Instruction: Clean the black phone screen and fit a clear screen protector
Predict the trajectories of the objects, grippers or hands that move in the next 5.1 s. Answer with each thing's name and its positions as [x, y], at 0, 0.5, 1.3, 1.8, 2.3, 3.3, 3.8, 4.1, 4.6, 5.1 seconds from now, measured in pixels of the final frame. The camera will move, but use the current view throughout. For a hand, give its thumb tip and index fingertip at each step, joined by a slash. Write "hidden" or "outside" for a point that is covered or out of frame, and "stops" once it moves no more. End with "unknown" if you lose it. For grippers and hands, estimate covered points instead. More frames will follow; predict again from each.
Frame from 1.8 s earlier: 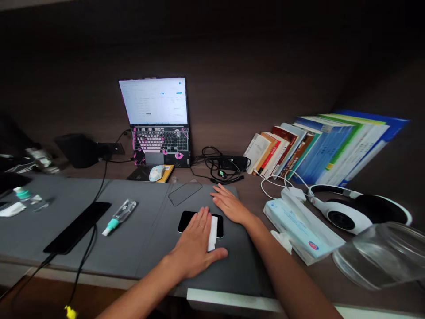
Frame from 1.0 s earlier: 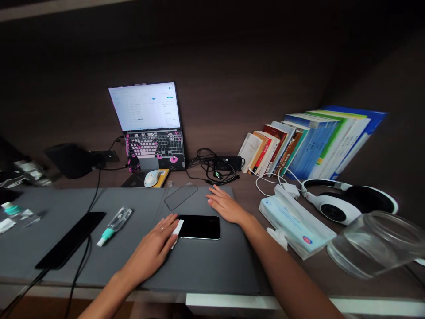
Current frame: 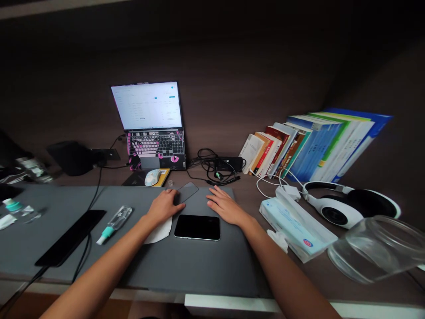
clear screen protector: [184, 193] [186, 195] [196, 210] [196, 219] [195, 222] stops
left hand: [183, 203]/[179, 197] [184, 201]/[182, 192] [188, 225]/[193, 199] [182, 234]/[192, 210] [182, 237]/[191, 213] stops
right hand: [206, 202]/[204, 197] [205, 204]/[206, 188] [206, 224]/[203, 194] [206, 232]/[200, 207] [205, 238]/[203, 215] [204, 238]/[203, 216] [203, 240]/[203, 215] [208, 216]/[207, 208] [213, 211]/[210, 211] [212, 214]/[209, 211]

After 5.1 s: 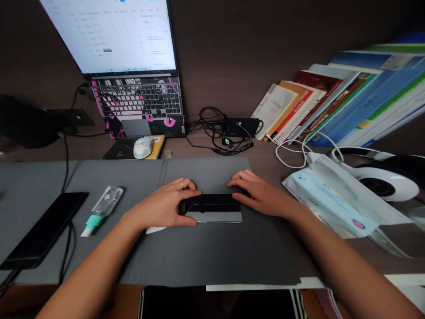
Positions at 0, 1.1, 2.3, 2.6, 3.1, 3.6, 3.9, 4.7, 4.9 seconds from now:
white tissue: [155, 229] [155, 229] [155, 229] [155, 229] [155, 229] [155, 229] [155, 229] [168, 207] [167, 205]
left hand: [196, 222]/[204, 195] [196, 222]/[204, 195] [195, 221]/[204, 195] [196, 221]/[204, 195] [196, 221]/[203, 195] [197, 220]/[204, 194] [197, 220]/[204, 194] [175, 210]/[173, 197] [167, 215]/[166, 212]
right hand: [234, 194]/[227, 189] [225, 207]/[215, 200] [231, 202]/[222, 209] [234, 201]/[227, 211] [233, 196]/[226, 208] [220, 198]/[214, 206] [217, 204]/[207, 206] [228, 185]/[215, 182] [229, 178]/[222, 185]

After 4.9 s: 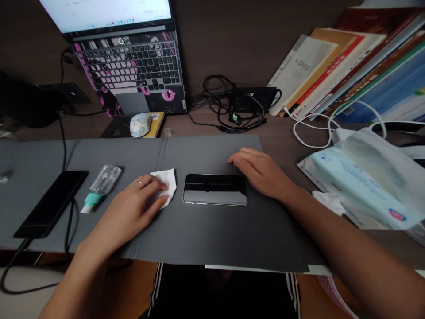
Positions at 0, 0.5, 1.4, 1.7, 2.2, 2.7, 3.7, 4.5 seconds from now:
white tissue: [164, 185] [193, 190] [222, 193] [198, 194] [225, 184] [200, 184] [232, 187] [190, 179]
left hand: [165, 196]/[166, 192] [194, 206]/[198, 198] [232, 225]/[233, 196] [203, 225]/[209, 197] [243, 234]/[238, 187] [221, 232]/[215, 186] [254, 248]/[246, 192] [203, 222]/[203, 182]
right hand: [235, 158]/[227, 165] [237, 156]/[229, 165] [236, 156]/[227, 166] [232, 185]/[228, 179] [238, 213]/[225, 174] [240, 213]/[225, 171] [245, 212]/[231, 176] [244, 209]/[227, 162]

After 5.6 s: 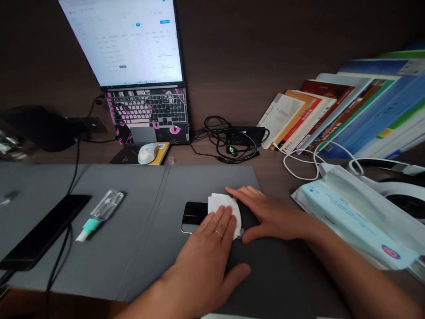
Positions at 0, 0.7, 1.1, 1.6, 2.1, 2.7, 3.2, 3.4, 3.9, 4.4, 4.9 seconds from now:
white tissue: [225, 212] [195, 212] [221, 209] [197, 210] [196, 210] [229, 210] [187, 219] [189, 217] [212, 215] [223, 213] [212, 227]
left hand: [246, 266]/[237, 218] [208, 267]/[210, 217] [240, 269]/[236, 216] [210, 255]/[208, 215] [192, 229]/[207, 215] [247, 248]/[238, 217] [211, 266]/[202, 221] [223, 271]/[205, 221] [264, 283]/[225, 219] [259, 254]/[238, 217] [237, 269]/[230, 234]
right hand: [240, 240]/[224, 188] [239, 241]/[222, 188] [240, 241]/[224, 188] [242, 246]/[227, 190] [243, 249]/[226, 193] [241, 242]/[224, 191] [244, 238]/[223, 193] [245, 236]/[224, 195] [244, 231]/[222, 197] [237, 198]/[222, 193] [236, 198]/[221, 193]

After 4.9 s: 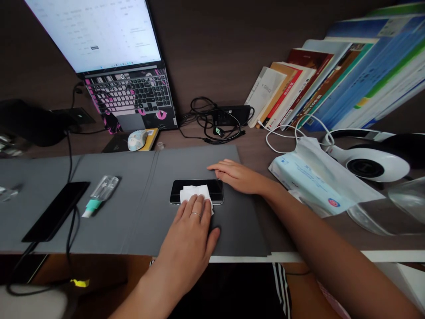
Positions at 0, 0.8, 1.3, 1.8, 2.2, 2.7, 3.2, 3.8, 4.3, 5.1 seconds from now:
white tissue: [196, 197] [193, 185] [170, 199] [173, 189] [176, 181] [209, 182] [198, 190] [177, 188] [209, 183] [171, 186]
left hand: [215, 225]/[212, 201] [207, 202]/[206, 185] [186, 217]/[183, 198] [189, 203]/[185, 189] [197, 195]/[188, 179] [239, 221]/[220, 184] [216, 227]/[208, 193] [196, 223]/[190, 190] [243, 233]/[221, 188] [190, 216]/[183, 185]
right hand: [217, 172]/[205, 169] [215, 172]/[206, 169] [215, 173]/[205, 170] [215, 203]/[204, 174] [217, 206]/[203, 172] stops

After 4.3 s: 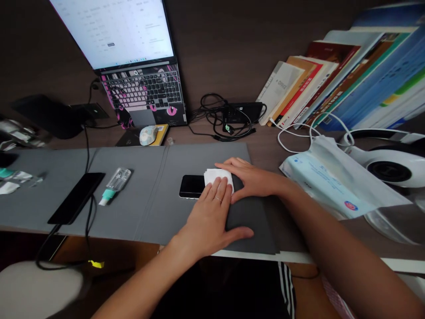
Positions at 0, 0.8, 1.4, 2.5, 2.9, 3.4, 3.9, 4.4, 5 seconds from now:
white tissue: [218, 180] [181, 181] [217, 177] [185, 178] [211, 176] [218, 190] [157, 188] [157, 193] [157, 193]
left hand: [252, 231]/[231, 186] [199, 211]/[193, 181] [258, 225]/[227, 178] [208, 207]/[195, 179] [242, 210]/[220, 178] [220, 205]/[227, 198] [163, 170]/[166, 172] [172, 177]/[178, 170] [172, 177]/[182, 174]
right hand: [228, 202]/[213, 165] [227, 204]/[212, 165] [227, 201]/[213, 162] [228, 204]/[213, 163] [230, 184]/[214, 162] [235, 171]/[215, 160] [189, 189]/[189, 170] [183, 199]/[183, 177] [179, 200]/[184, 178]

